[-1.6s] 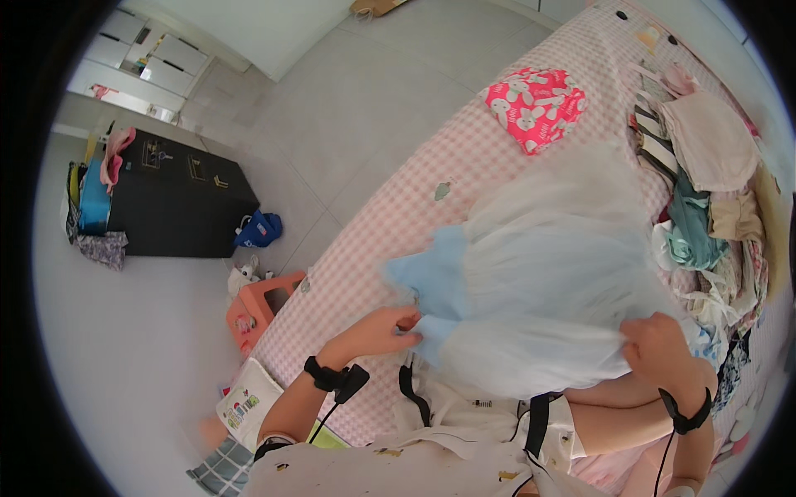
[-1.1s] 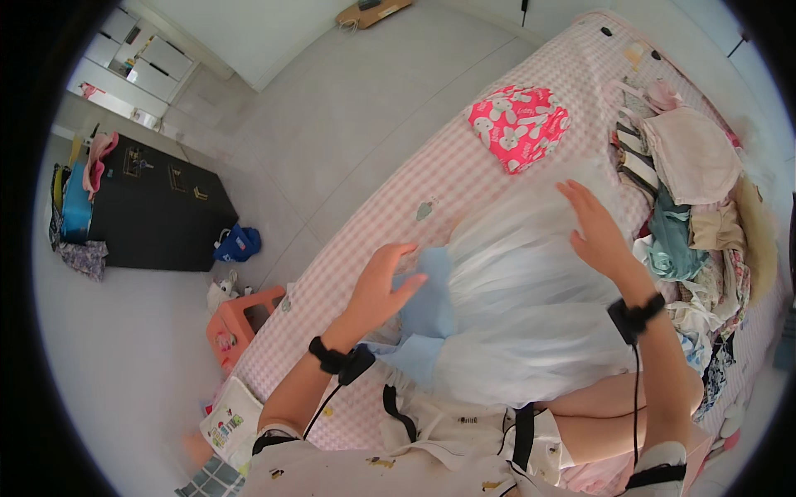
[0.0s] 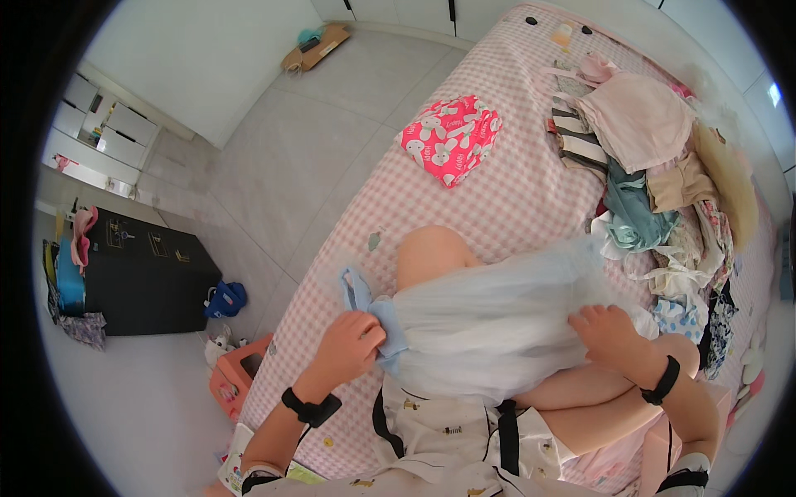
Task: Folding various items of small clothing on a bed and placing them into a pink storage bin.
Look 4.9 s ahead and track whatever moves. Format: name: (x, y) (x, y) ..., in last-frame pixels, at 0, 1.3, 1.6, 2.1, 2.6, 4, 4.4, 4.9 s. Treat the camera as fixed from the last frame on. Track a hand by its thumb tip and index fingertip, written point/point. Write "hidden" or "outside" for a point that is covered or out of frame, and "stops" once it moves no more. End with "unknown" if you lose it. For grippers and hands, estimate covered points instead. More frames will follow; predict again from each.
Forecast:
light blue and white tulle dress: (485, 323) (432, 310) (506, 284) (502, 303) (512, 285) (702, 460) (674, 458) (690, 456)
left hand: (369, 342)/(372, 338) (289, 306)/(295, 293) (489, 369)/(478, 311) (465, 300)/(454, 296) (494, 292)/(475, 252) (503, 304)/(503, 281) (480, 301)/(482, 290) (495, 293)/(493, 288)
right hand: (587, 332)/(582, 320) (424, 351)/(425, 310) (445, 356)/(452, 317) (501, 341)/(489, 315) (552, 372)/(527, 348) (693, 485)/(694, 482) (664, 483)/(666, 478) (727, 398)/(740, 383)

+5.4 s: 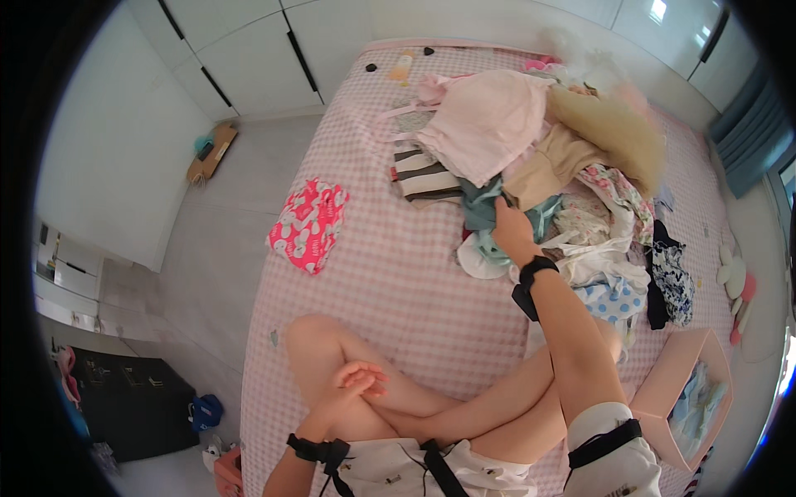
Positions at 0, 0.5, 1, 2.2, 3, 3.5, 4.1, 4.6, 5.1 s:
teal tulle skirt: (500, 217) (404, 353) (375, 385) (279, 310) (363, 388) (350, 385) (364, 368) (296, 321) (272, 229)
left hand: (370, 375)/(379, 370) (339, 385)/(343, 367) (301, 410)/(293, 392) (168, 385)/(163, 370) (294, 433)/(278, 403) (409, 416)/(420, 388) (380, 328)/(392, 299) (218, 166)/(230, 163) (117, 141)/(109, 137)
right hand: (497, 224)/(498, 208) (375, 476)/(354, 458) (395, 451)/(385, 422) (585, 293)/(582, 267) (452, 360)/(441, 324) (452, 310)/(451, 307) (432, 113)/(403, 114) (295, 234)/(309, 184) outside

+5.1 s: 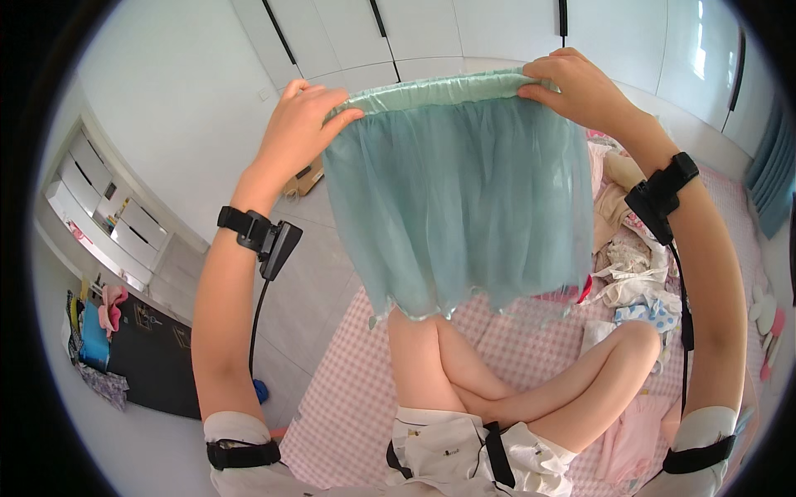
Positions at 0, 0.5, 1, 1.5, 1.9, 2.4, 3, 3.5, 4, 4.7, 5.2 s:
teal tulle skirt: (458, 199) (435, 184) (470, 248) (471, 172) (474, 301) (455, 345) (450, 348) (448, 343) (448, 344) (440, 342) (441, 347)
left hand: (354, 116)/(338, 110) (344, 117)/(344, 105) (358, 144)/(369, 132) (374, 111)/(382, 75) (361, 355)/(365, 342) (356, 407)/(359, 395) (372, 398)/(386, 403) (375, 400)/(383, 401) (374, 402)/(381, 402) (373, 399)/(387, 401) (388, 402)/(394, 395)
right hand: (523, 87)/(534, 84) (479, 143)/(480, 142) (488, 146)/(477, 134) (540, 119)/(541, 101) (446, 405)/(437, 380) (418, 456)/(413, 444) (498, 285)/(499, 274) (464, 377)/(461, 374) (455, 399)/(453, 393) (462, 291)/(476, 273) (514, 333)/(506, 326)

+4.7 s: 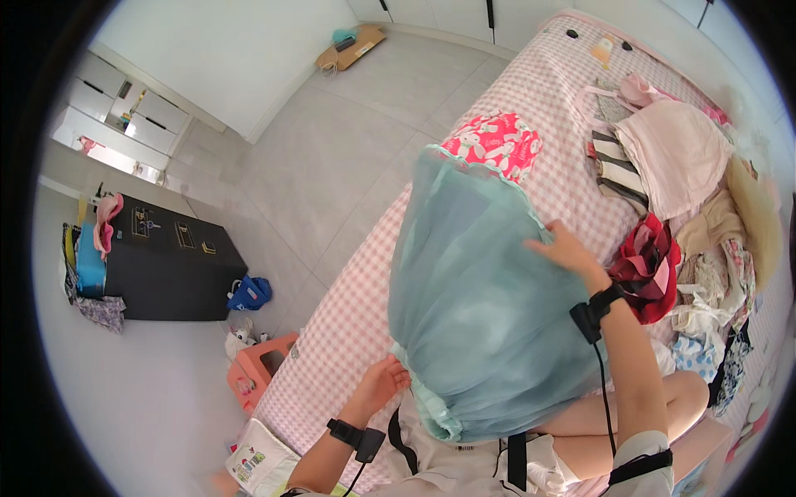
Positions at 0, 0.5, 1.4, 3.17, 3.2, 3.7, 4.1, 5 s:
teal tulle skirt: (488, 304) (488, 312) (488, 321) (484, 334) (483, 334) (485, 335) (481, 333) (501, 326)
left hand: (390, 355)/(406, 358) (408, 364)/(415, 353) (401, 373)/(406, 356) (408, 358)/(414, 343) stops
right hand: (532, 246)/(551, 224) (578, 326)/(570, 309) (571, 277)/(574, 266) (522, 297)/(507, 281) (521, 304)/(507, 288) (496, 423)/(483, 412) (598, 278)/(601, 250) (648, 289)/(657, 274)

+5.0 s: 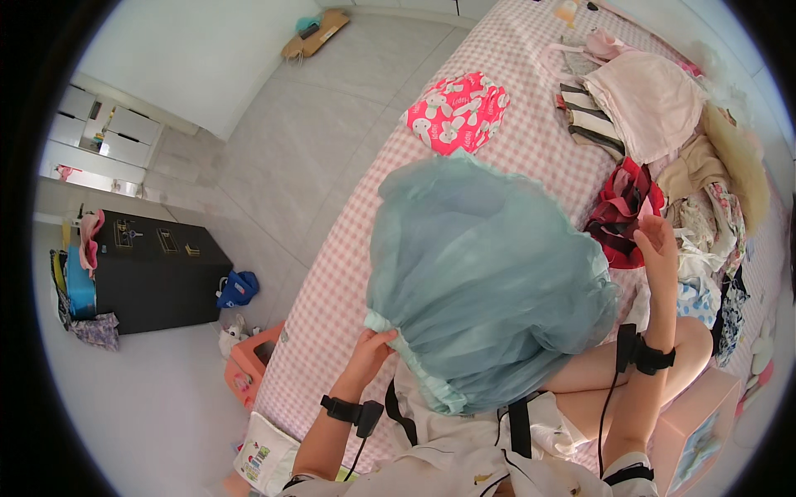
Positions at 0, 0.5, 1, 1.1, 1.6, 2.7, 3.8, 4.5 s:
teal tulle skirt: (485, 283) (474, 291) (517, 73) outside (469, 292) (445, 228) (472, 289) (529, 288)
left hand: (394, 331)/(395, 312) (400, 344)/(408, 332) (265, 92)/(284, 69) (234, 84)/(252, 60) (369, 346)/(378, 341) (330, 280)/(322, 255) (365, 342)/(370, 331) (476, 311)/(483, 306)
right hand: (631, 231)/(639, 215) (502, 252)/(518, 233) (687, 7)/(657, 8) unknown

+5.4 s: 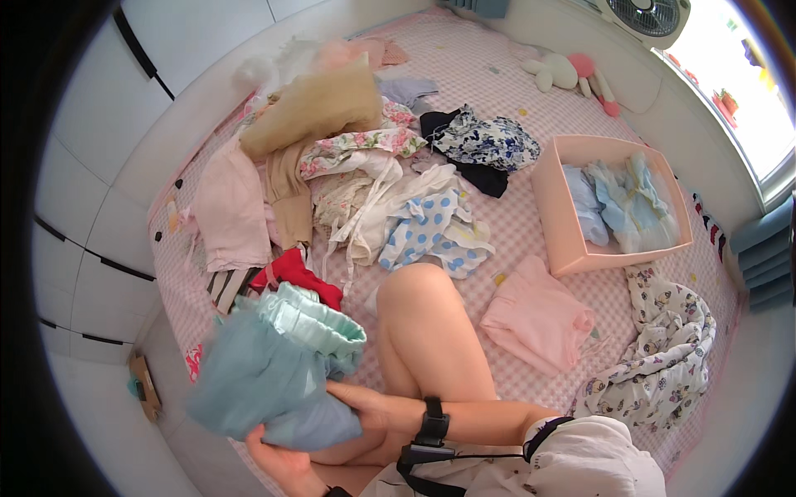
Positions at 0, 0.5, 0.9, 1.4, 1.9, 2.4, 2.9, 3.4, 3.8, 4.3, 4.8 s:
teal tulle skirt: (276, 370) (657, 104) (605, 180) (572, 242) stops
red plaid dress with white collar: (296, 273) (296, 273) (296, 273) (296, 273) (284, 351) (281, 426) (316, 447) (312, 448) (316, 442) (298, 488) (301, 463)
left hand: (248, 419)/(244, 397) (273, 416)/(270, 401) (274, 450)/(275, 443) (272, 450)/(274, 443) (273, 454)/(276, 446) (250, 493)/(263, 462) outside outside outside/(322, 486) outside (327, 495)/(306, 487)
right hand: (308, 377)/(299, 379) (682, 157)/(665, 139) (607, 213)/(601, 217) (346, 246)/(348, 235) (288, 336)/(280, 327) (324, 469)/(298, 469) (348, 476)/(335, 478) outside (320, 459)/(287, 452) outside/(309, 494) (342, 407)/(335, 398)

